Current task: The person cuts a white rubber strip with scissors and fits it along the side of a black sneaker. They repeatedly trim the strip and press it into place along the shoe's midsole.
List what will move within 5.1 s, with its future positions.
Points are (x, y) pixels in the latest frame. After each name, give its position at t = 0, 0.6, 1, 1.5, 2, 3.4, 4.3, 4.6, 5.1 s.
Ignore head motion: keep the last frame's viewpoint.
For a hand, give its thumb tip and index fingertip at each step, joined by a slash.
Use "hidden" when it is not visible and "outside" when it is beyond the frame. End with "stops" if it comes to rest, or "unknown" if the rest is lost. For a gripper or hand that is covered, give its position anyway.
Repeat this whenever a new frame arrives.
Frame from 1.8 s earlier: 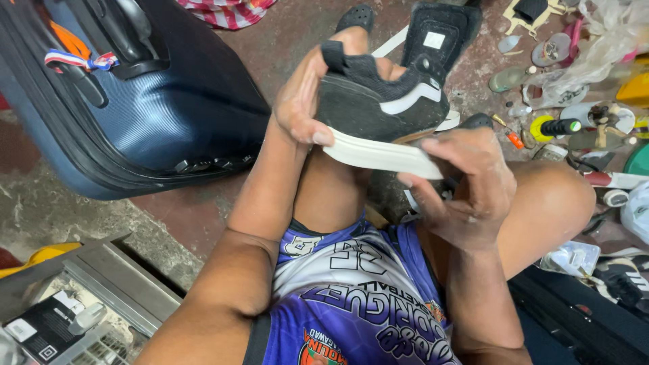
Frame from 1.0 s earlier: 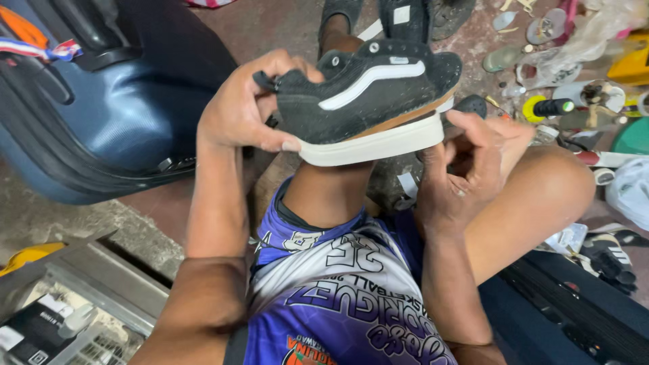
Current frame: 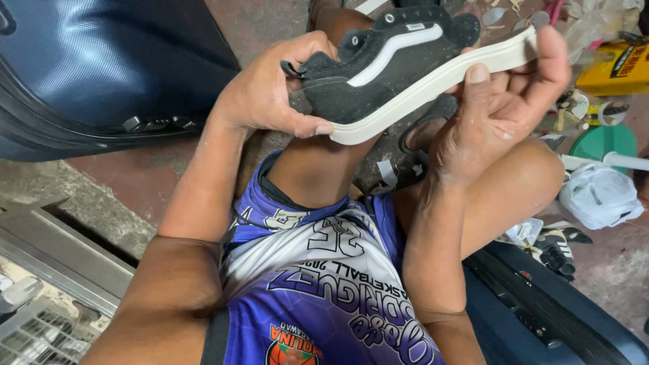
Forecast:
black sneaker with white side stripe: (390, 66) (383, 78) (402, 77) (394, 77) (392, 79) (399, 83) (403, 90) stops
long white rubber strip: (436, 83) (385, 139) (421, 126) (405, 126) (398, 125) (414, 107) (435, 106) stops
left hand: (324, 134)/(332, 79) (326, 153)/(325, 98) (368, 144)/(363, 84) (348, 148)/(359, 94) (356, 162)/(352, 104) (346, 154)/(340, 110) (340, 167)/(333, 129) (343, 169)/(338, 129) (344, 170)/(339, 132)
right hand: (477, 69)/(546, 44) (374, 153)/(433, 107) (417, 132)/(462, 97) (385, 140)/(440, 94) (381, 140)/(435, 91) (418, 102)/(496, 73) (464, 89)/(521, 69) (473, 90)/(522, 68) (478, 89)/(525, 64)

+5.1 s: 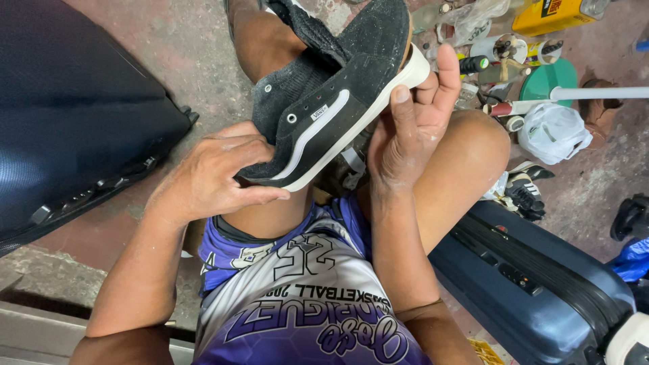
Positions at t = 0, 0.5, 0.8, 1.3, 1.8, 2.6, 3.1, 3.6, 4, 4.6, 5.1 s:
black sneaker with white side stripe: (330, 103) (326, 104) (320, 100) (328, 96) (394, 111) (476, 96) (487, 92) (442, 109) (430, 113) (432, 120) (412, 128)
long white rubber strip: (365, 119) (363, 117) (360, 106) (367, 102) (459, 133) (555, 135) (560, 154) (542, 167) (529, 168) (531, 158) (516, 158)
left hand: (284, 200)/(269, 163) (285, 203)/(275, 170) (283, 202)/(273, 169) (283, 201)/(276, 169) (296, 207)/(279, 178) (479, 160)/(473, 16) (446, 174)/(597, 45) (413, 181)/(518, 68) (408, 180)/(502, 84) (411, 186)/(492, 119) (398, 190)/(462, 138)
right hand: (399, 92)/(442, 54) (386, 84)/(437, 45) (381, 80)/(414, 23) (398, 61)/(367, 39) (475, 136)/(525, 20) (523, 146)/(609, 71) (524, 162)/(616, 115) (509, 161)/(587, 154) (506, 162)/(574, 157) (492, 161)/(555, 142) (477, 170)/(529, 132)

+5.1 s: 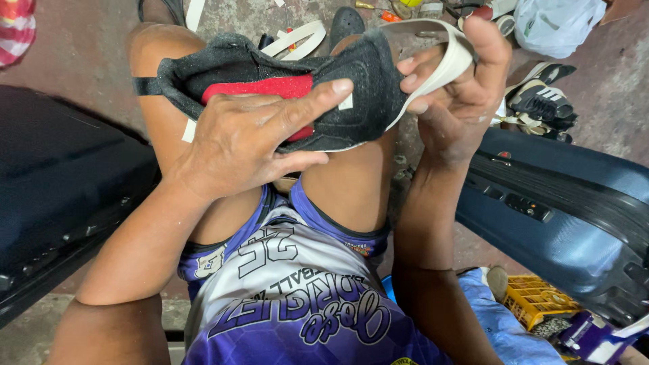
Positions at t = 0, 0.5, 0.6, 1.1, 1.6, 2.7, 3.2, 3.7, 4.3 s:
black sneaker with white side stripe: (289, 93) (286, 92) (287, 95) (286, 113) (287, 118) (272, 119) (260, 91) (363, 121) (339, 126)
long white rubber strip: (448, 69) (442, 57) (440, 55) (416, 62) (396, 59) (357, 80) (367, 83) (422, 119) (413, 123)
left hand: (323, 162)/(338, 85) (323, 162)/(342, 84) (324, 158)/(344, 88) (311, 149)/(357, 138) (319, 153)/(360, 153) (303, 146)/(306, 137) (280, 130)/(295, 114) (317, 144)/(319, 103) (313, 133)/(338, 125)
right hand: (411, 101)/(477, 16) (407, 91)/(455, 20) (408, 94)/(454, 13) (404, 109)/(422, 24) (392, 111)/(406, 29) (378, 114)/(377, 24) (381, 115)/(369, 71) (433, 107)/(422, 69) (423, 162)/(447, 85)

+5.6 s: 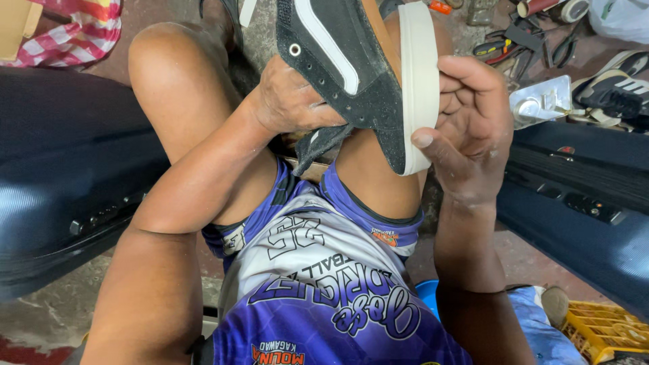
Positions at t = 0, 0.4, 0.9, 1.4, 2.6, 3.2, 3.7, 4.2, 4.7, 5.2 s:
black sneaker with white side stripe: (350, 71) (349, 68) (342, 66) (341, 63) (342, 83) (343, 93) (341, 58) (366, 18) (373, 16) (333, 17)
long white rubber strip: (419, 86) (416, 79) (407, 74) (403, 68) (387, 64) (387, 65) (379, 48) (410, 16) (418, 2) (372, 7)
left hand: (352, 90)/(376, 81) (350, 105)/(367, 100) (349, 109)/(368, 107) (355, 113)/(367, 102) (366, 142)/(376, 124) (371, 158)/(376, 124) (352, 106)/(365, 85) (339, 99)/(339, 57) (316, 43)/outside (341, 29)/outside
right hand: (417, 134)/(457, 65) (423, 125)/(461, 60) (415, 113)/(443, 52) (409, 96)/(433, 23) (394, 87)/(403, 56) (384, 89)/(359, 31) (371, 61)/outside (411, 21)/outside (416, 19)/outside (359, 39)/outside

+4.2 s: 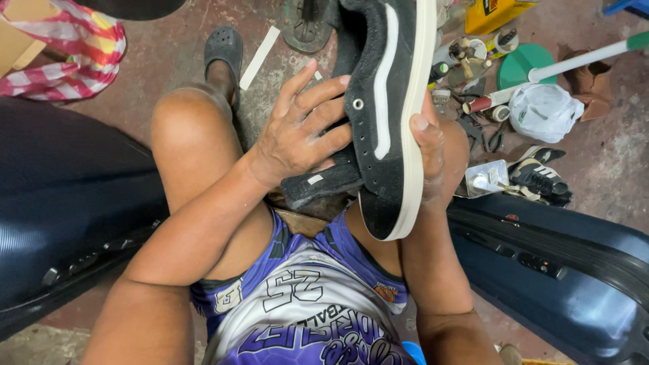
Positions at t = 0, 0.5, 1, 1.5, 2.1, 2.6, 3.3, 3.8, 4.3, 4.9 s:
black sneaker with white side stripe: (380, 106) (384, 106) (351, 100) (336, 100) (338, 107) (345, 110) (351, 106) (346, 105) (342, 111) (335, 112)
long white rubber strip: (414, 112) (418, 102) (382, 98) (367, 96) (371, 108) (395, 114) (403, 153) (391, 149) (391, 123) (387, 127)
left hand: (352, 162)/(351, 129) (336, 117)/(347, 81) (358, 110)/(349, 77) (357, 109)/(344, 79) (358, 128)/(349, 91) (359, 147)/(348, 124) (341, 164)/(335, 140) (346, 151)/(338, 129) (349, 150)/(350, 123) (345, 153)/(346, 121)
right hand: (420, 118)/(395, 63) (421, 116)/(399, 64) (372, 119)/(389, 72) (353, 125)/(380, 73) (387, 96)/(405, 74) (396, 119)/(403, 67) (397, 150)/(407, 98) (391, 148)/(398, 103) (388, 125)/(405, 117) (385, 125)/(407, 127)

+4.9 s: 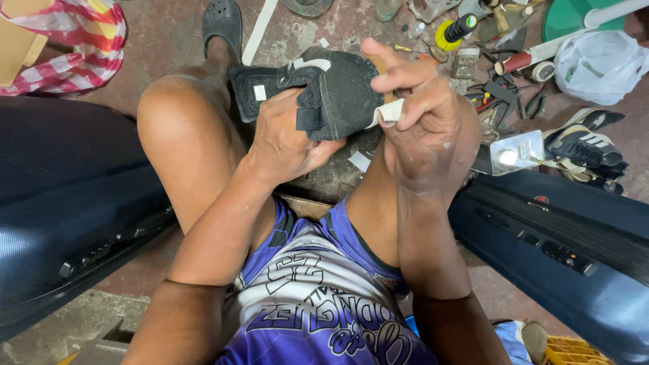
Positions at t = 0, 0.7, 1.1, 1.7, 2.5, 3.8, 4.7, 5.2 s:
black sneaker with white side stripe: (330, 93) (329, 98) (329, 99) (330, 97) (310, 143) (349, 126) stops
long white rubber strip: (385, 114) (378, 104) (386, 106) (411, 113) (359, 127) (370, 108) (320, 73) (353, 77)
left hand: (342, 140)/(338, 107) (340, 134)/(336, 112) (341, 144)/(334, 123) (335, 155)/(333, 156) (325, 135)/(307, 130) (371, 117)/(373, 105) (322, 77)/(319, 78) (356, 80)/(353, 80)
right hand: (379, 115)/(407, 115) (390, 86)/(403, 60) (393, 92)/(413, 65) (408, 112)/(446, 71) (394, 100)/(411, 59) (408, 113)/(428, 86) (386, 156)/(384, 159) (379, 165)/(377, 170)

